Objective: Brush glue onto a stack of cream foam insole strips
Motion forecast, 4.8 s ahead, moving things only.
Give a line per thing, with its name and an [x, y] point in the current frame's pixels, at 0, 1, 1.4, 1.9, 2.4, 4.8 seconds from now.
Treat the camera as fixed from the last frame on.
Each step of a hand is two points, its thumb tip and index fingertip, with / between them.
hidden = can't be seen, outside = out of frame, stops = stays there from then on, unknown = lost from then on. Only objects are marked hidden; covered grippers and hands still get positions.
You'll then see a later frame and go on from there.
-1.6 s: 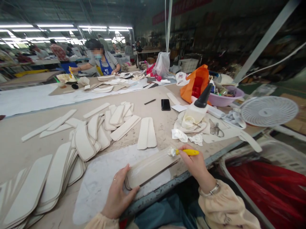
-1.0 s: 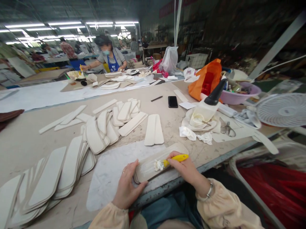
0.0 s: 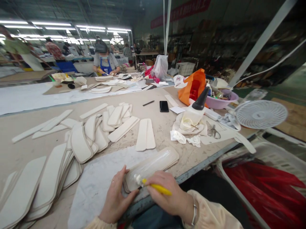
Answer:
yellow-handled glue brush: [153, 186] [156, 167] [155, 174] [187, 157] [157, 179] [198, 153]
left hand: [136, 187]/[126, 166] [136, 188]/[127, 167] [136, 187]/[127, 167] [136, 187]/[127, 167] [135, 187]/[128, 167] [135, 136]/[137, 138]
right hand: [152, 186]/[149, 186] [154, 165]/[152, 168] [154, 172]/[153, 174] [183, 156]/[180, 154] [156, 180]/[152, 179] [189, 150]/[188, 144]

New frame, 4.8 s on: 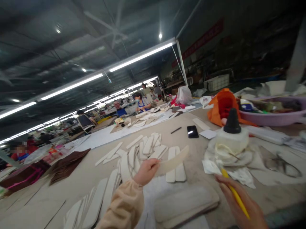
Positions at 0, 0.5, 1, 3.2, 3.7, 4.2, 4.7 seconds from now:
yellow-handled glue brush: [234, 191] [223, 189] [209, 191] [219, 185] [227, 184] [228, 183] [225, 180]
beige insole backing strip: [185, 202] [185, 202] [185, 202] [186, 208] [194, 214] [197, 215] [197, 212]
cream foam insole strip: [173, 162] [183, 191] [180, 198] [186, 206] [194, 213] [197, 213] [197, 211]
left hand: [159, 164]/[161, 167] [160, 195]/[162, 192] [158, 203]/[157, 197] unknown
right hand: [219, 186]/[217, 177] [207, 185]/[217, 185] [200, 191]/[205, 190] [204, 187]/[214, 182] [211, 184]/[223, 185] [214, 184]/[226, 184] [214, 182]/[223, 183]

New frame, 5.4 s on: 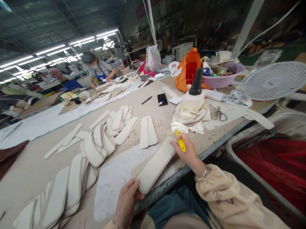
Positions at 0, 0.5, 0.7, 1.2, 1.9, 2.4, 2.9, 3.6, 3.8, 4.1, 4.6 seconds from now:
yellow-handled glue brush: [180, 140] [176, 143] [173, 145] [161, 160] [178, 148] [185, 155] [186, 154] [183, 155] [179, 155] [180, 151] [195, 139]
beige insole backing strip: [157, 165] [153, 164] [153, 164] [157, 162] [164, 161] [183, 169] [186, 169] [160, 159] [148, 157] [145, 157] [114, 139]
cream foam insole strip: [156, 165] [153, 164] [152, 164] [157, 162] [164, 159] [183, 167] [186, 168] [159, 159] [148, 156] [145, 156] [113, 139]
left hand: [141, 179]/[143, 181] [137, 174]/[137, 184] [138, 173]/[138, 184] [139, 171]/[138, 184] [142, 159]/[140, 169] [155, 145]/[154, 147] [162, 143]/[157, 143] [129, 137]/[127, 134] [118, 140]/[118, 137] [137, 152]/[135, 146] [109, 135]/[106, 133]
right hand: [173, 142]/[177, 141] [171, 145]/[172, 144] [169, 149]/[168, 148] [157, 177]/[158, 165] [170, 160]/[176, 156] [176, 160]/[183, 160] [178, 158]/[184, 160] [174, 164]/[181, 158] [171, 164]/[178, 160] [177, 154]/[179, 156] [200, 134]/[199, 142]

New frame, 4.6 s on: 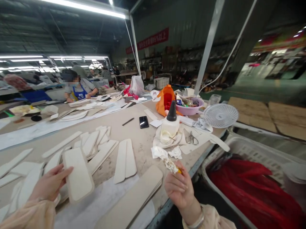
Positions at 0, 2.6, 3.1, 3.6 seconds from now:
yellow-handled glue brush: [174, 169] [157, 204] hidden hidden
beige insole backing strip: [77, 174] [121, 178] stops
cream foam insole strip: [77, 174] [121, 177] stops
left hand: [72, 168]/[68, 165] [162, 219]/[157, 218] unknown
right hand: [178, 162]/[178, 172] [182, 194]/[177, 191] [187, 182]/[183, 183] [187, 186]/[183, 188]

